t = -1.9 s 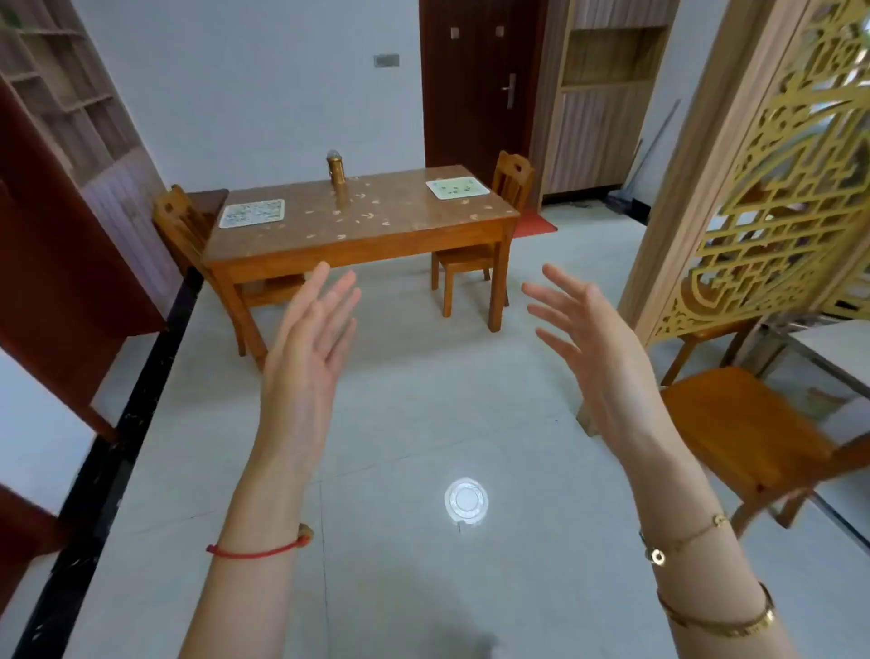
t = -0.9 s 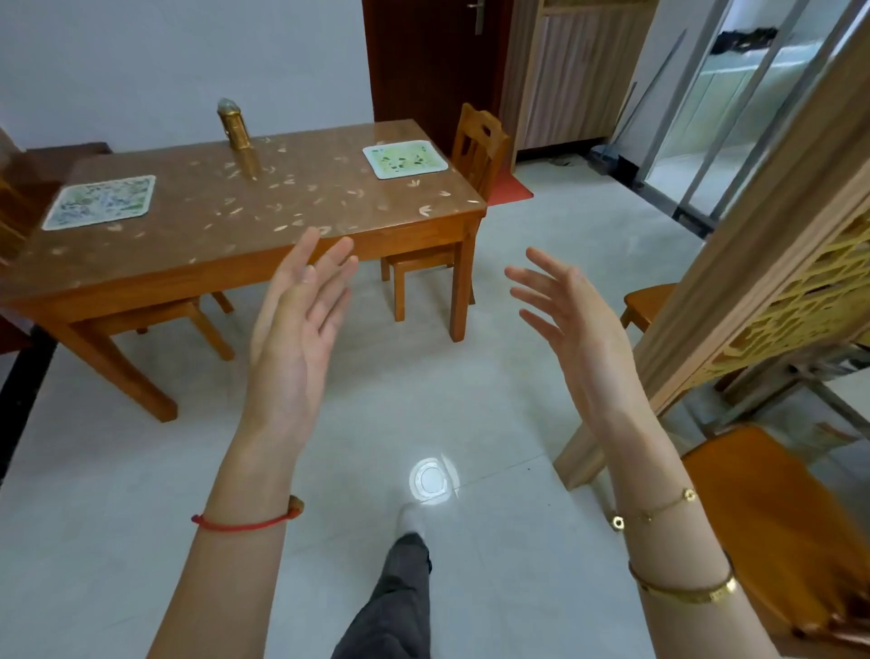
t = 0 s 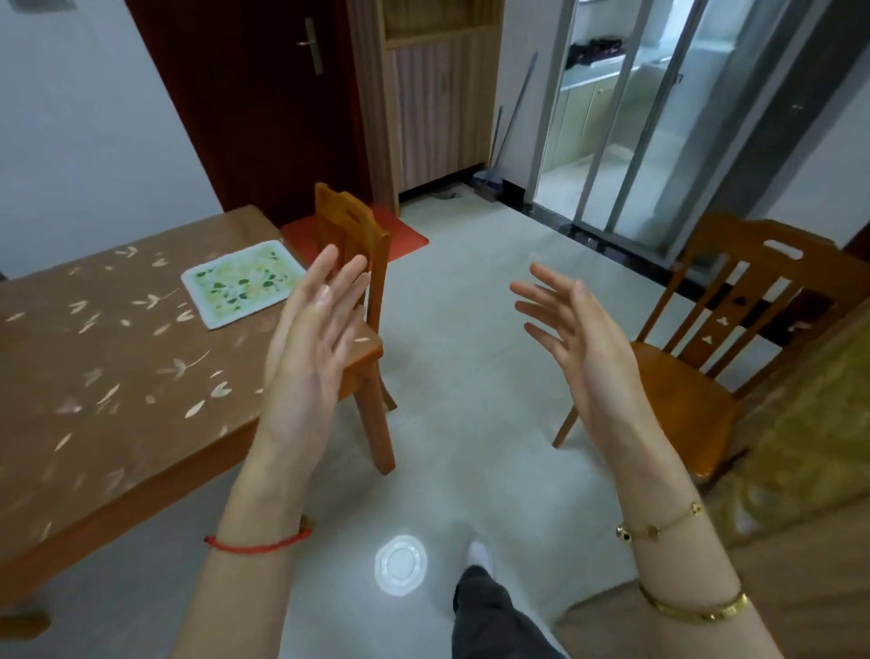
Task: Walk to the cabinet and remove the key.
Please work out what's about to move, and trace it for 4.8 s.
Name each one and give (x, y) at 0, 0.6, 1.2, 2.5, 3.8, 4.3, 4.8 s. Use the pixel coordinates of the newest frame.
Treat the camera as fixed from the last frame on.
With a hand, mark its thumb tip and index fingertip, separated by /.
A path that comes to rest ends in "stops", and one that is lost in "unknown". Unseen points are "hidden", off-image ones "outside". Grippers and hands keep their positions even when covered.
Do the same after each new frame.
left hand: (323, 287)/(333, 245) (419, 128)/(423, 113) (429, 66)/(430, 58) (431, 25)/(432, 19) (433, 7)/(432, 3) (424, 1)/outside (418, 13)/(416, 11)
right hand: (576, 280)/(533, 266) (552, 129)/(529, 127) (522, 75)/(507, 75) (486, 31)/(477, 34) (467, 6)/(460, 9) (454, 4)/(446, 6) (435, 4)/(430, 7)

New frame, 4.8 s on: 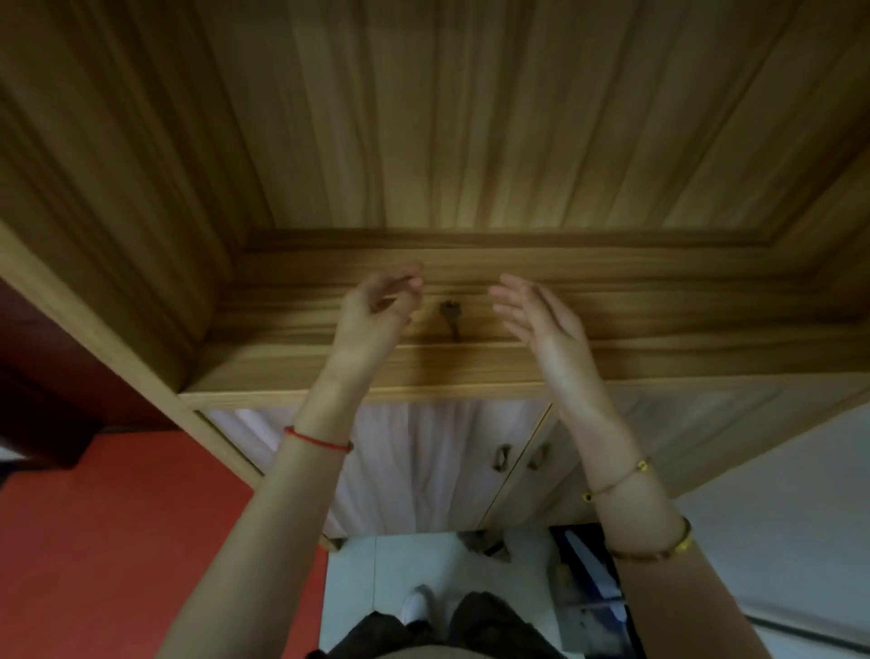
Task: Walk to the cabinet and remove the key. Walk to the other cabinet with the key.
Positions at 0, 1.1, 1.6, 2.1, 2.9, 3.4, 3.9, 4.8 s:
small metal key on a ring: (451, 317) (449, 305) (413, 317) (118, 551) hidden hidden hidden hidden
left hand: (413, 296)/(418, 274) (441, 299)/(439, 287) (409, 333)/(402, 314) (102, 584)/(98, 562) unknown
right hand: (525, 287)/(499, 278) (451, 294)/(447, 296) (417, 304)/(419, 302) (119, 528)/(103, 531) unknown

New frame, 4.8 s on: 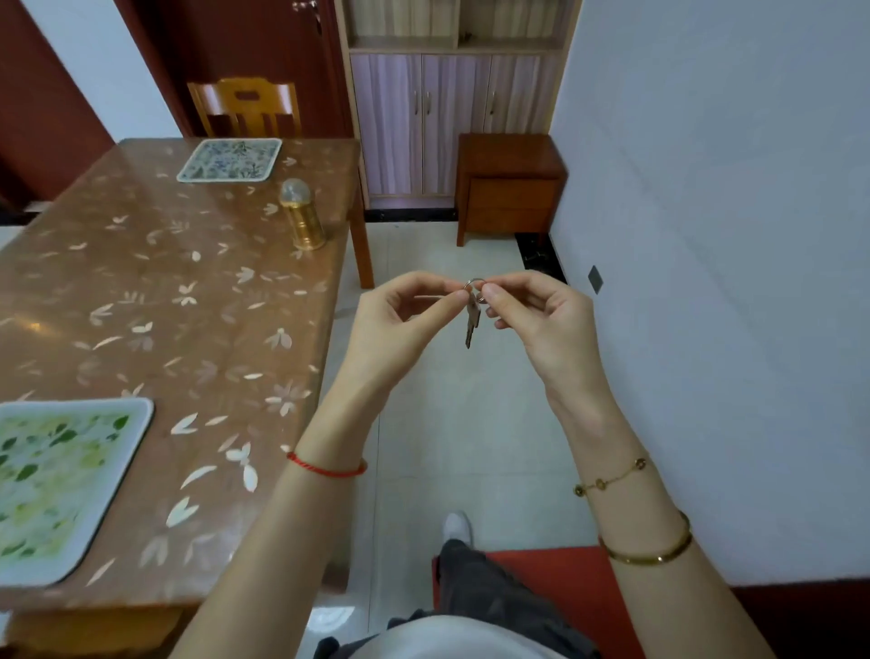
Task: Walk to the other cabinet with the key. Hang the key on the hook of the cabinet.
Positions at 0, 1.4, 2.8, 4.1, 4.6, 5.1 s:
small metal key on a ring: (473, 311) (408, 32) outside outside outside outside
left hand: (458, 298)/(458, 293) (401, 29)/(403, 26) outside outside outside outside
right hand: (487, 291)/(480, 282) (412, 21)/(412, 17) outside outside outside outside

